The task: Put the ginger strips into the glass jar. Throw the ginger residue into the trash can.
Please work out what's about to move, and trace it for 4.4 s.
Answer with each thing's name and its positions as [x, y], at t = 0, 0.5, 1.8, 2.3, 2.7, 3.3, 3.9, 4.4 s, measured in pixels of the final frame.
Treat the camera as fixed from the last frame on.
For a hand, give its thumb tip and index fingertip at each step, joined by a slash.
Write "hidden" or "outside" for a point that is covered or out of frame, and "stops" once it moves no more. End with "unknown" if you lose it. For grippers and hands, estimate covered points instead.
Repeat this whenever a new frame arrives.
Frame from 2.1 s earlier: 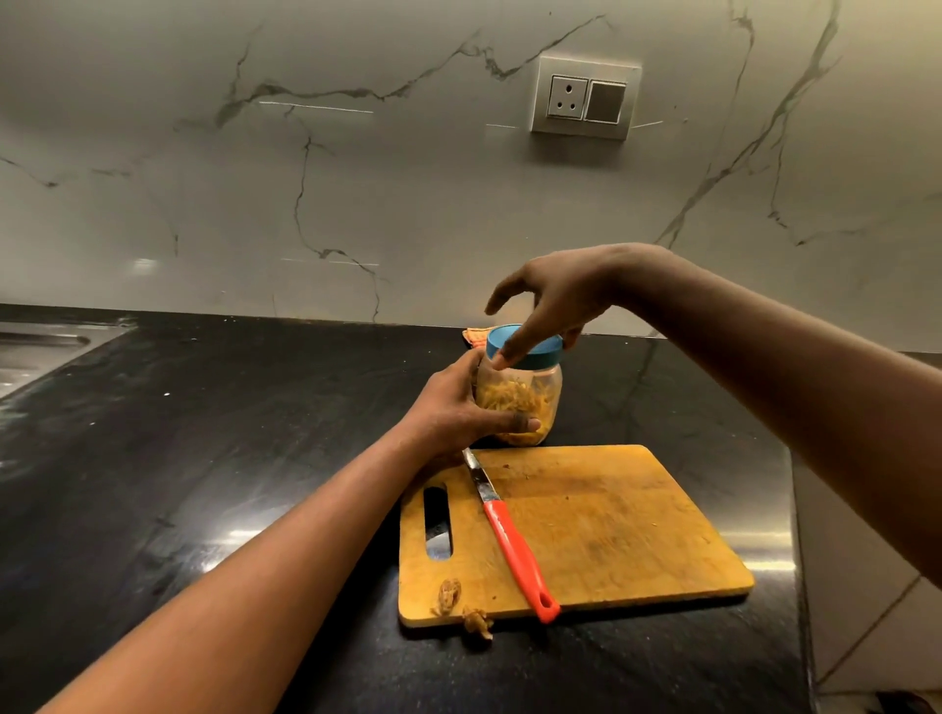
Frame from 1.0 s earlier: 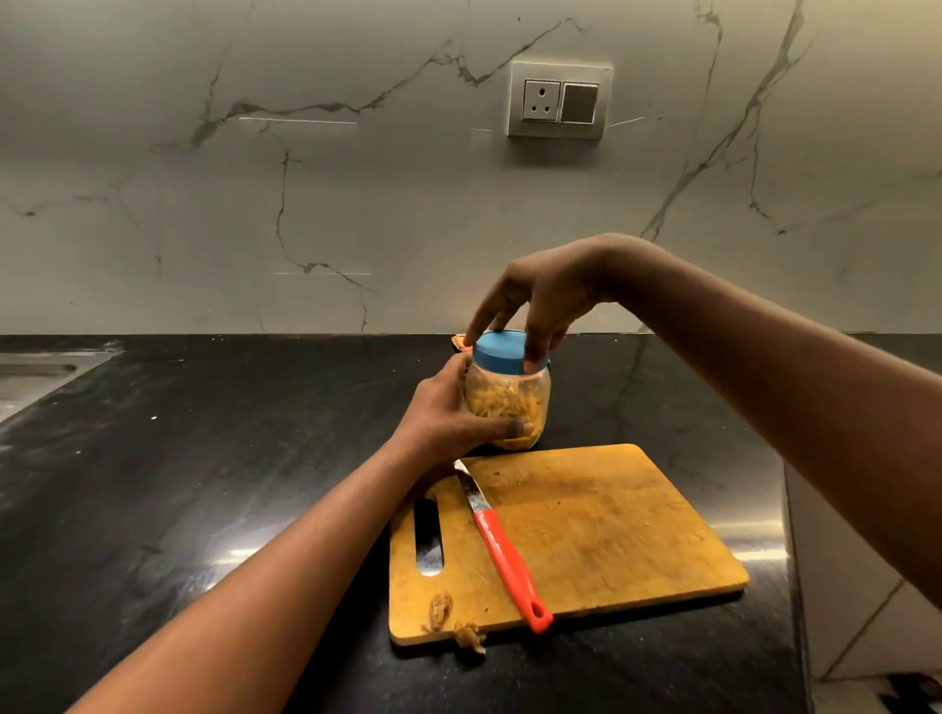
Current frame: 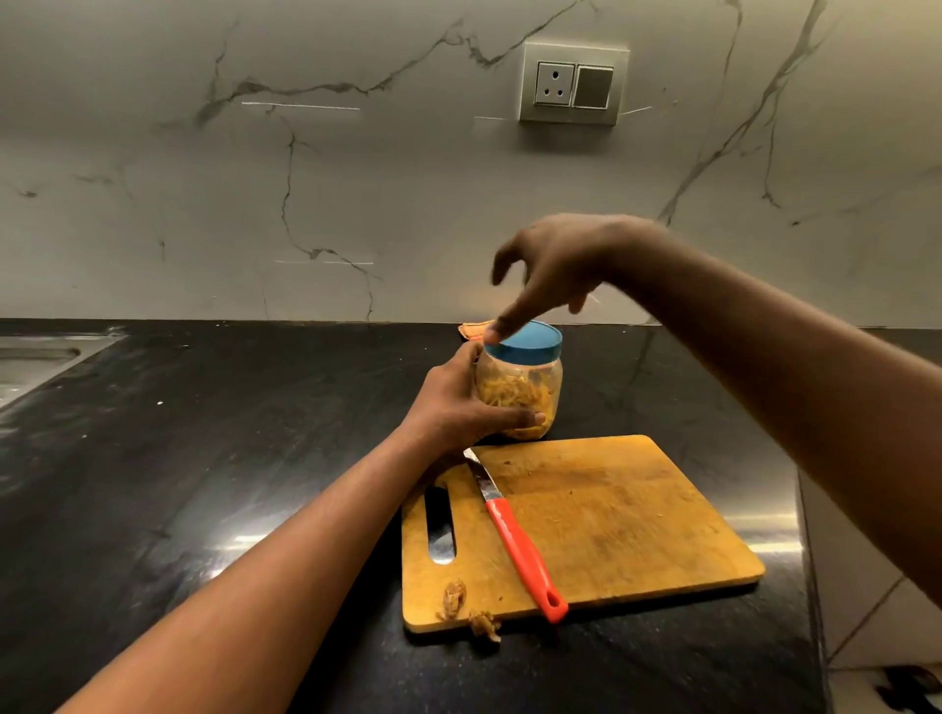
glass jar of ginger strips: [520, 393] [520, 393] [596, 360] [592, 324] stops
blue jar lid: [524, 342] [523, 338] [594, 315] [589, 284] stops
red-handled knife: [515, 536] [515, 536] [515, 536] [515, 536] [515, 536] [515, 536] [514, 510] [534, 503]
brown ginger peel scrap: [452, 598] [452, 598] [452, 598] [452, 598] [452, 598] [452, 598] [459, 588] [469, 550]
left hand: [534, 408]/[503, 344] [537, 407]/[500, 346] [613, 364]/[570, 343] [611, 324]/[568, 306] [595, 324]/[551, 294] [490, 507]/[475, 472] [481, 612]/[482, 578] [463, 531]/[469, 501]
right hand: [481, 330]/[500, 300] [516, 352]/[490, 307] [590, 338]/[561, 301] [585, 303]/[566, 269] [588, 305]/[584, 251] [520, 553]/[487, 506] [532, 563]/[515, 544] [545, 554]/[537, 533]

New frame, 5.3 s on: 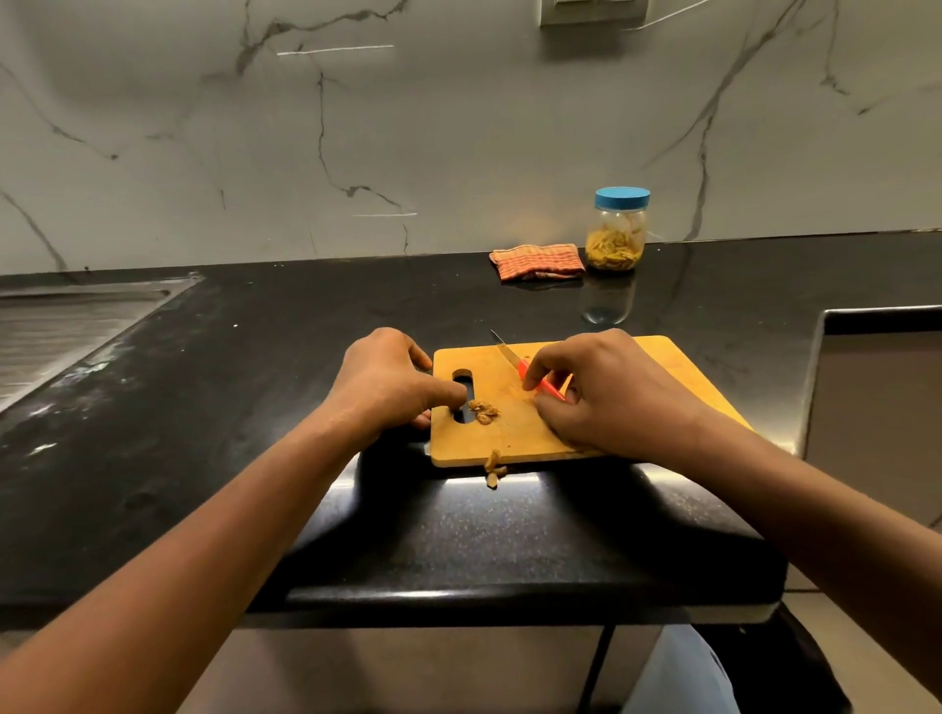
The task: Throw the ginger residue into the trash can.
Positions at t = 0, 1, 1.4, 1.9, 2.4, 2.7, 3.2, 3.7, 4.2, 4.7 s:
red-handled knife: [536, 377] [569, 380] stops
brown ginger peel scrap: [484, 412] [482, 401] [496, 408] [503, 403] [551, 390] [721, 361] [926, 511] [817, 606] hidden hidden
brown ginger peel scrap: [493, 470] [493, 470] hidden hidden hidden hidden hidden [783, 606] hidden hidden
left hand: [473, 398]/[447, 378] [462, 402]/[465, 377] [527, 479]/[510, 436] [501, 445]/[508, 437] [521, 437]/[524, 425] [717, 352]/[704, 344] [913, 506]/[902, 484] [778, 596]/[781, 594] [803, 563]/[805, 581] unknown
right hand: [531, 396]/[517, 384] [472, 419]/[444, 389] [486, 420]/[475, 418] [490, 414]/[492, 417] [552, 393]/[541, 388] [715, 352]/[704, 346] [926, 511]/[917, 509] [830, 594]/[827, 597] [848, 574]/[846, 575] outside

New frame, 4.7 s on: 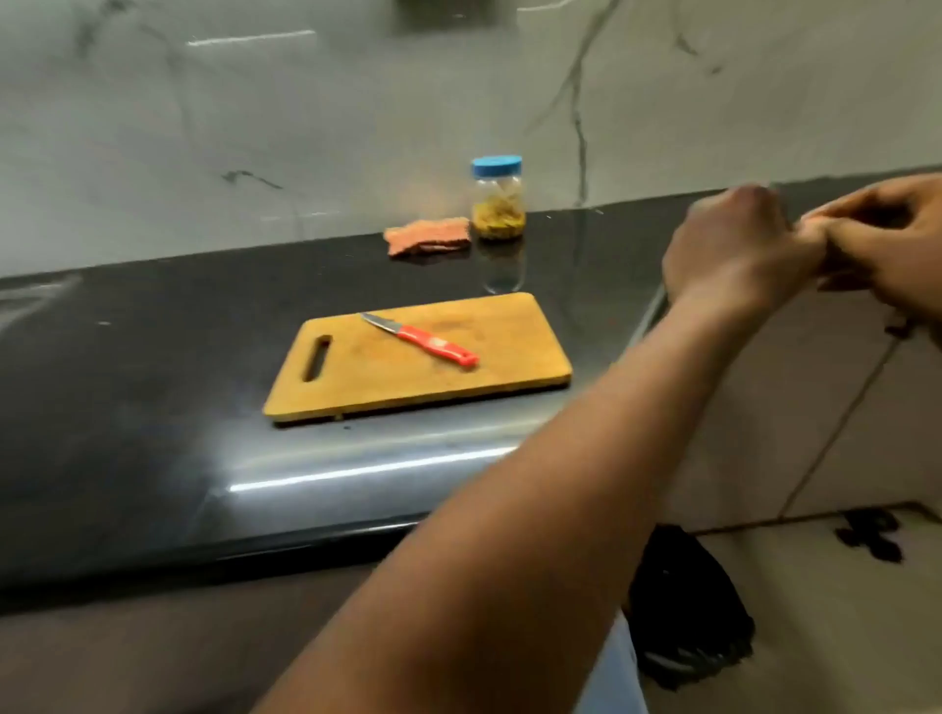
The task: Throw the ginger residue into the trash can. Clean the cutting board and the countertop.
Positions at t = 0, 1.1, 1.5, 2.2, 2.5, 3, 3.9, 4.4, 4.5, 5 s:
wooden cutting board: [421, 353] [460, 348] [480, 334] [820, 363] [796, 502] [646, 578] [629, 621] [667, 611] [706, 612] [888, 546]
red-handled knife: [419, 339] [415, 330] [441, 313] [898, 351] [851, 503] [694, 583] [681, 604] [742, 582] [771, 577] outside
right hand: [819, 232]/[801, 236] [411, 348]/[420, 329] [438, 330]/[444, 312] outside/[918, 342] [904, 522]/[868, 496] [732, 600]/[708, 577] [716, 619]/[695, 600] [762, 599]/[755, 584] [792, 598]/[785, 579] outside

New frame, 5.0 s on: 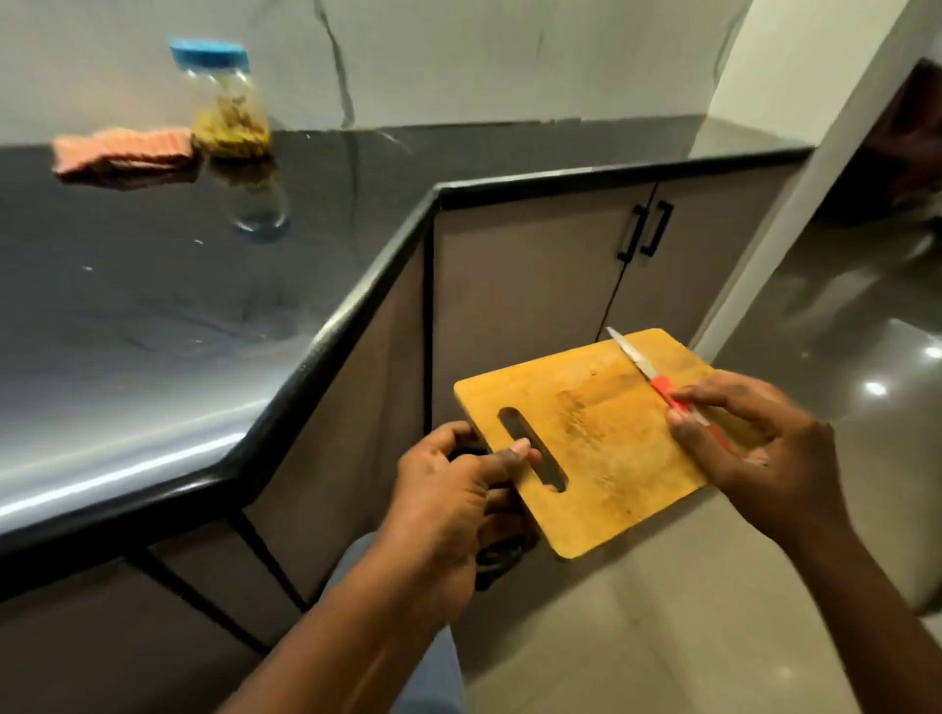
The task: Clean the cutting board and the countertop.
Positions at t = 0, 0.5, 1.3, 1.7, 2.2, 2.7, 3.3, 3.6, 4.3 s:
wooden cutting board: [606, 430] [248, 251] outside outside outside outside outside [8, 262] outside
red-handled knife: [667, 390] [362, 186] outside outside outside outside outside [81, 245] outside
orange checked cloth: [125, 152] [125, 152] [125, 152] [125, 152] [89, 137] outside [179, 183] [237, 182] outside
left hand: [537, 450]/[525, 428] [29, 284]/[72, 264] outside outside outside outside outside outside outside
right hand: [671, 413]/[676, 389] [393, 280]/[399, 192] outside outside outside/[108, 154] outside [188, 201]/[167, 177] [245, 201]/[228, 182] [23, 150]/outside

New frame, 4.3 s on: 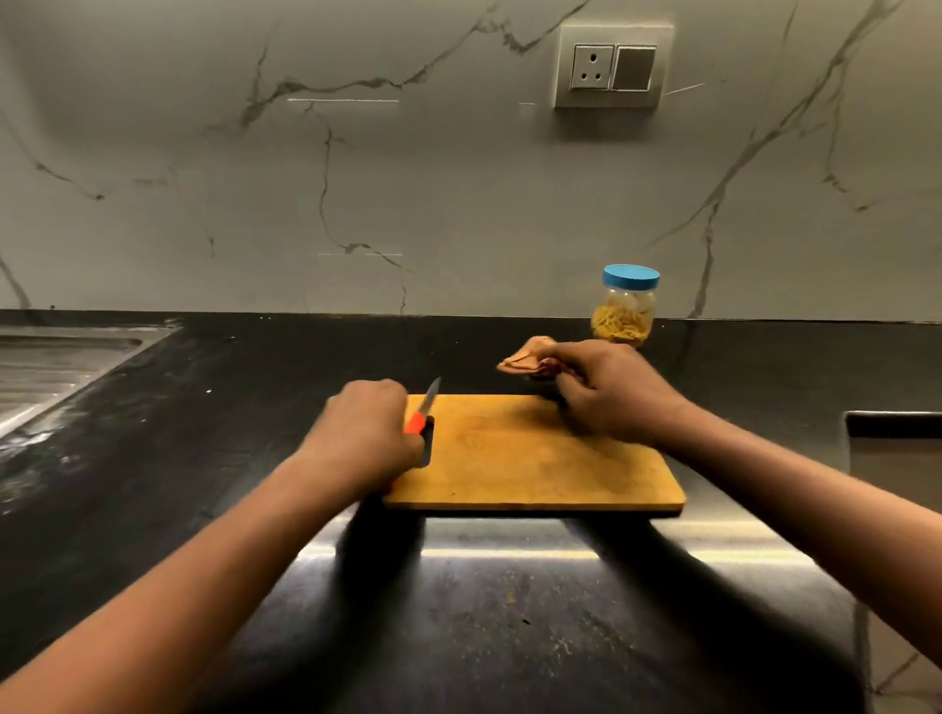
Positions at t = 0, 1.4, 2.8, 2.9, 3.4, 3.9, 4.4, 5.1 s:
wooden cutting board: [527, 449] [518, 453] [529, 450] [527, 450] [508, 442] [490, 427] [451, 431] [285, 352]
red-handled knife: [415, 423] [397, 437] [395, 438] [394, 437] [405, 445] [389, 459] [350, 459] [156, 343]
orange checked cloth: [533, 358] [553, 408] [443, 432] [430, 435] [574, 405] [431, 406] [512, 411] [427, 335]
left hand: [427, 434]/[408, 435] [435, 450]/[423, 420] [428, 447]/[419, 432] [427, 444]/[418, 434] [426, 452]/[419, 441] [415, 453]/[387, 421] [377, 444]/[351, 424] [183, 342]/[190, 353]
right hand: [556, 371]/[533, 345] [571, 431]/[529, 394] [438, 460]/[430, 431] [413, 470]/[410, 444] [591, 413]/[584, 430] [443, 422]/[446, 421] [535, 429]/[519, 374] [438, 352]/[424, 340]

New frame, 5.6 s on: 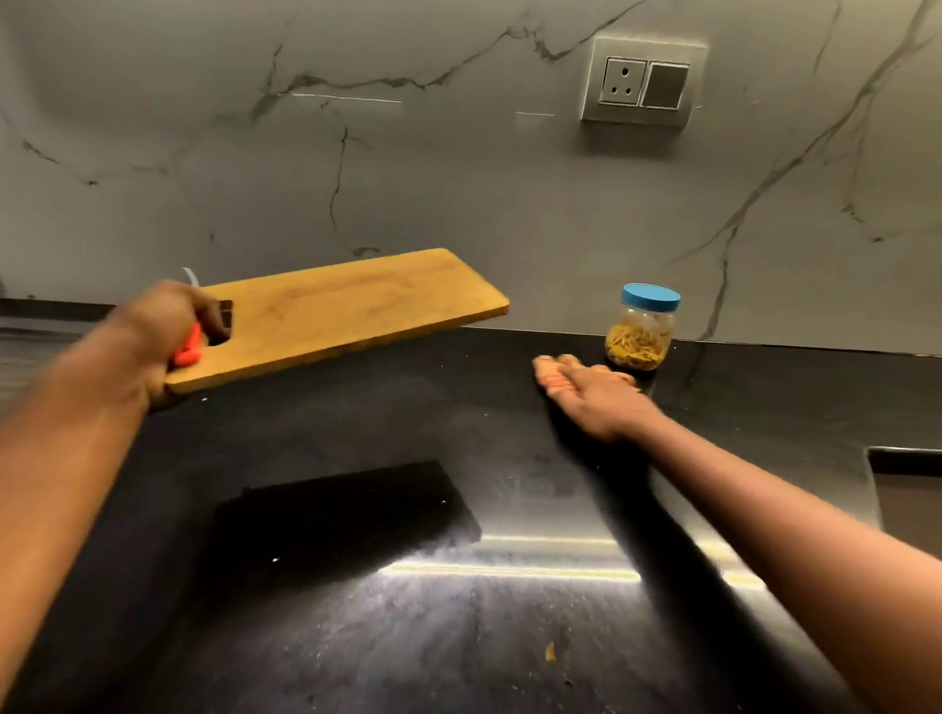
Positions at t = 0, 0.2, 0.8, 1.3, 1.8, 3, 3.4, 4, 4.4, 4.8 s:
wooden cutting board: [339, 312] [404, 336] [483, 320] [529, 361] [467, 336] [497, 381] [434, 418] [416, 505] [524, 504] [513, 542]
red-handled knife: [190, 330] [264, 344] [321, 322] [363, 346] [275, 321] [308, 366] [249, 401] [261, 472] [382, 470] [393, 497]
orange checked cloth: [567, 378] [651, 389] [395, 434] [714, 430] [342, 492] [633, 600] [666, 530] [674, 476] [681, 410] [438, 367]
left hand: [211, 331]/[199, 330] [283, 354]/[272, 346] [354, 323]/[354, 320] [392, 352]/[399, 349] [318, 327]/[320, 318] [333, 373]/[339, 367] [287, 419]/[299, 422] [285, 494]/[297, 484] [412, 480]/[373, 456] [416, 497]/[382, 506]
right hand: [547, 375]/[552, 359] [629, 386]/[649, 371] [346, 475]/[366, 449] [720, 452]/[696, 433] [278, 550]/[308, 510] [598, 648]/[595, 531] [671, 573]/[646, 523] [694, 506]/[691, 480] [689, 433]/[679, 435] [447, 385]/[445, 378]

